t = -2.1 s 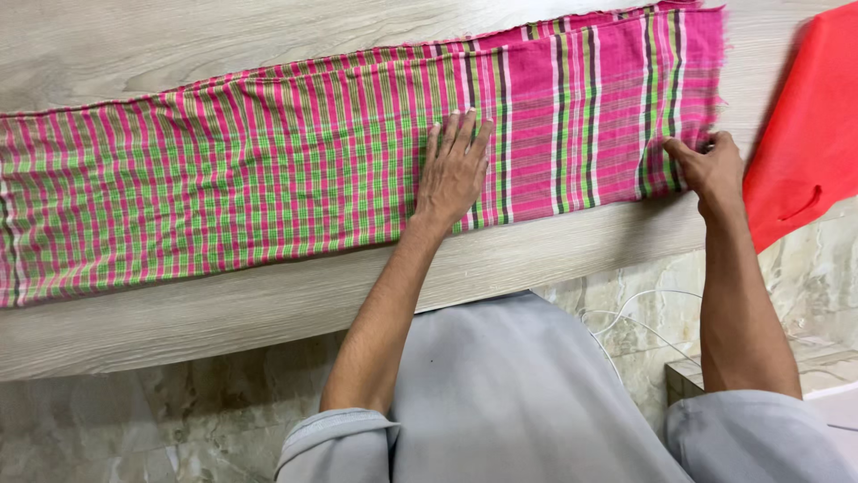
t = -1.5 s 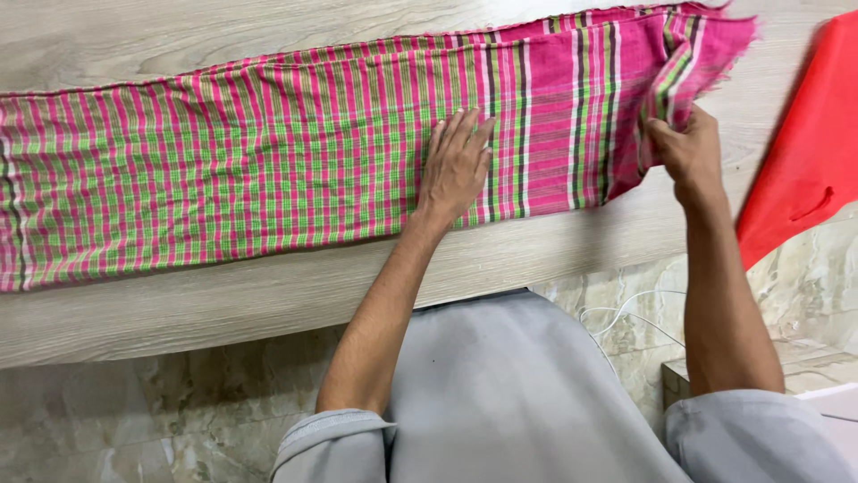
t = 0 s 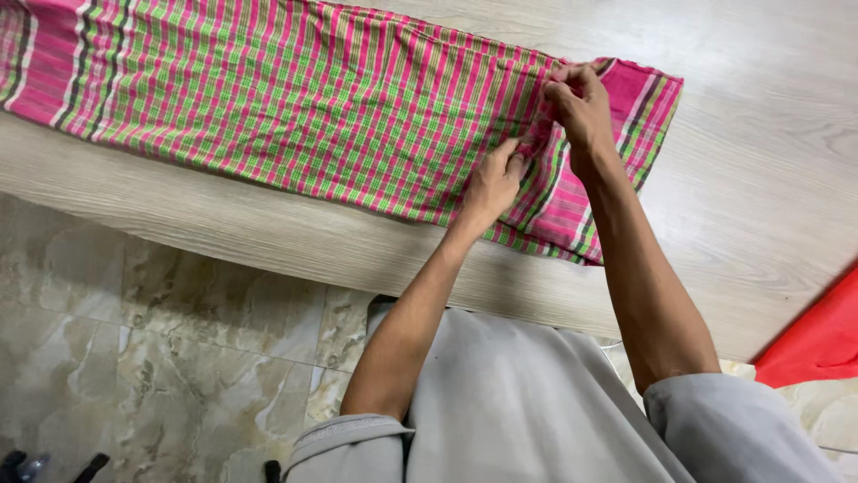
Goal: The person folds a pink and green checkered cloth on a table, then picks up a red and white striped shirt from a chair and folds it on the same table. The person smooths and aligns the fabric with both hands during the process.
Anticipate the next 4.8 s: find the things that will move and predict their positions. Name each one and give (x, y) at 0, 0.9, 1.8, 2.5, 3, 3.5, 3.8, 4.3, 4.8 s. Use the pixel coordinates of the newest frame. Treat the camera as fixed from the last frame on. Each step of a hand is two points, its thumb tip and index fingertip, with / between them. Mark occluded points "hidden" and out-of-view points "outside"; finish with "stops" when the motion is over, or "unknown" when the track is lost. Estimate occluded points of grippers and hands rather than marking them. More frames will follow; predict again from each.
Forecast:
pink and green checkered cloth: (342, 114) (326, 103) (256, 85) (279, 91) (263, 84) (273, 85) stops
left hand: (519, 161)/(522, 144) (549, 162)/(544, 157) (378, 149)/(375, 132) (351, 155)/(347, 126) (413, 166)/(415, 180) (434, 88)/(433, 43) (404, 72)/(398, 19) (436, 170)/(432, 123) (364, 145)/(347, 101)
right hand: (548, 85)/(556, 74) (552, 102)/(552, 116) (359, 84)/(395, 54) (457, 144)/(480, 153) (363, 79)/(368, 44) (529, 95)/(555, 70) (572, 107)/(615, 88) (466, 169)/(495, 139) (541, 199)/(579, 180)

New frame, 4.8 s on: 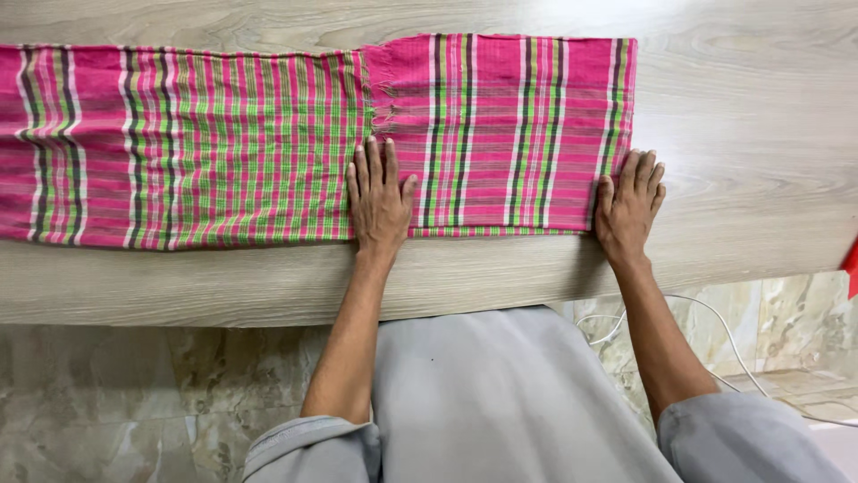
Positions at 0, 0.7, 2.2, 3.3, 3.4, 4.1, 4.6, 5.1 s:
pink and green checkered cloth: (308, 145) (308, 145) (308, 145) (91, 176) (61, 183) outside stops
left hand: (417, 175)/(390, 138) (463, 198)/(440, 153) (19, 218)/outside outside outside (20, 138)/outside (14, 143)/outside (2, 132)/outside
right hand: (603, 175)/(633, 147) (536, 180)/(561, 140) (75, 235)/(59, 214) (83, 253)/(72, 214) (67, 246)/(55, 205) (49, 262)/(29, 242) (45, 269)/(37, 253) outside/(19, 203)

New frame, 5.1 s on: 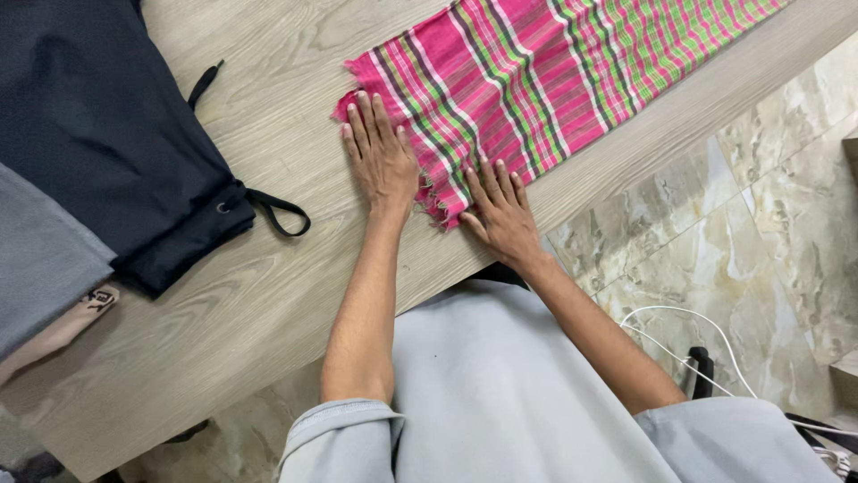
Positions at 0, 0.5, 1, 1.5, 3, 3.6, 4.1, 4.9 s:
pink and green checkered cloth: (610, 47) (611, 41) (613, 47) (643, 33) outside outside outside outside
left hand: (400, 130)/(372, 96) (398, 121)/(369, 114) (404, 85)/(410, 88) (526, 3)/outside (607, 37)/(574, 13) (563, 72)/(521, 69) (585, 44)/(551, 37) outside
right hand: (459, 214)/(469, 168) (465, 228)/(454, 208) (525, 166)/(516, 161) (640, 116)/(625, 117) (684, 42)/outside (683, 46)/outside (614, 131)/(604, 81) (698, 18)/(685, 6)

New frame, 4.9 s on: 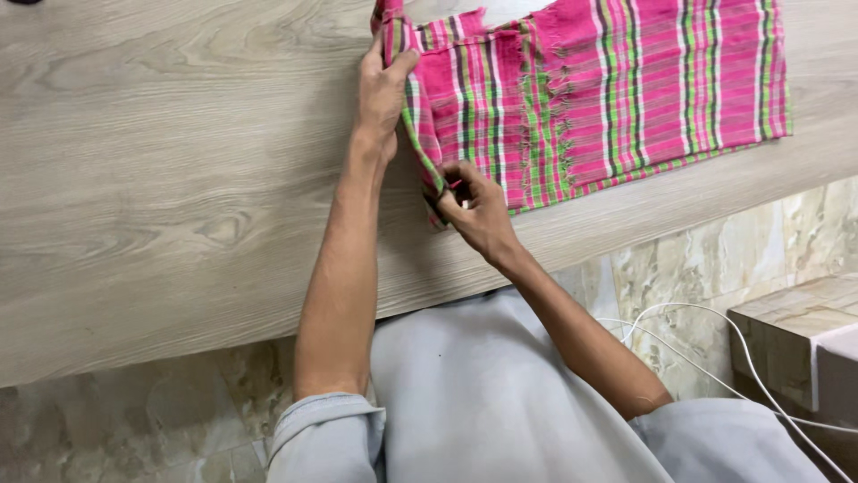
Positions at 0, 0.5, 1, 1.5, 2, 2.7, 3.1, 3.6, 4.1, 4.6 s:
pink and green checkered cloth: (583, 97) (674, 64) (676, 66) (664, 73) (665, 77) (679, 69) stops
left hand: (415, 54)/(410, 26) outside (737, 62)/(734, 14) (649, 102)/(637, 56) (638, 127)/(621, 81) (670, 128)/(653, 85) (591, 119)/(558, 91) (673, 44)/(670, 5) (614, 36)/outside (680, 84)/(683, 39)
right hand: (442, 190)/(434, 174) (643, 136)/(636, 123) (780, 101)/(766, 102) (769, 57)/(761, 61) (769, 91)/(774, 88) (673, 103)/(686, 61) (756, 80)/(778, 43) (674, 53)/(678, 10) outside (678, 93)/(697, 46)

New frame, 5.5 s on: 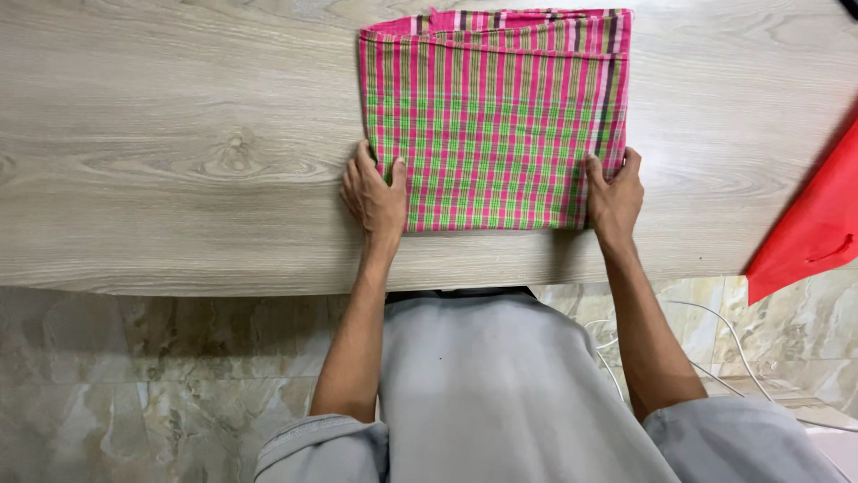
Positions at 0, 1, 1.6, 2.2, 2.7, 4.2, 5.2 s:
pink and green checkered cloth: (495, 123) (496, 124) (469, 125) (441, 127) (405, 143) (138, 186) outside
left hand: (400, 164)/(361, 143) (394, 177)/(380, 175) (407, 189)/(348, 188) (397, 197)/(384, 192) (343, 191)/(343, 190) (100, 239)/(122, 240) outside
right hand: (591, 158)/(617, 155) (590, 159)/(591, 153) (514, 204)/(515, 197) (553, 145)/(598, 114) (465, 180)/(479, 169) (197, 185)/(201, 178) outside

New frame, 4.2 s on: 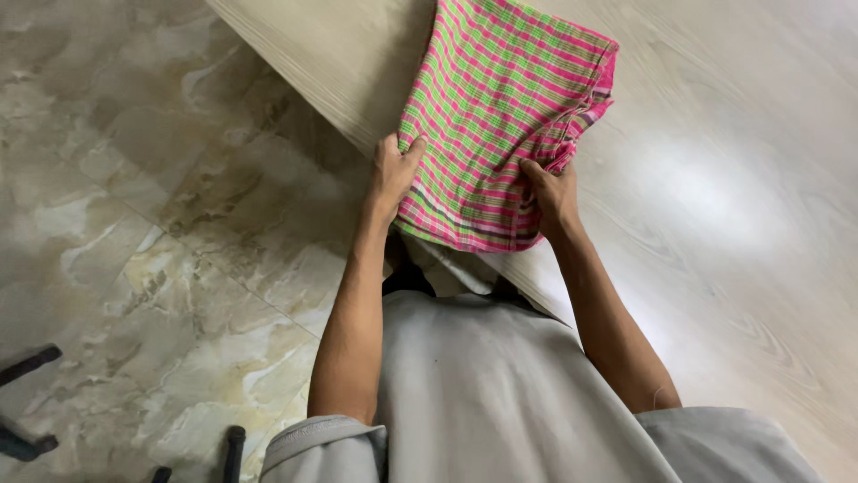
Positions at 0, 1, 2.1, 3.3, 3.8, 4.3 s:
pink and green checkered cloth: (496, 127) outside outside outside outside outside
left hand: (422, 138)/(420, 147) outside outside outside outside outside
right hand: (525, 158)/(530, 155) outside outside outside outside outside

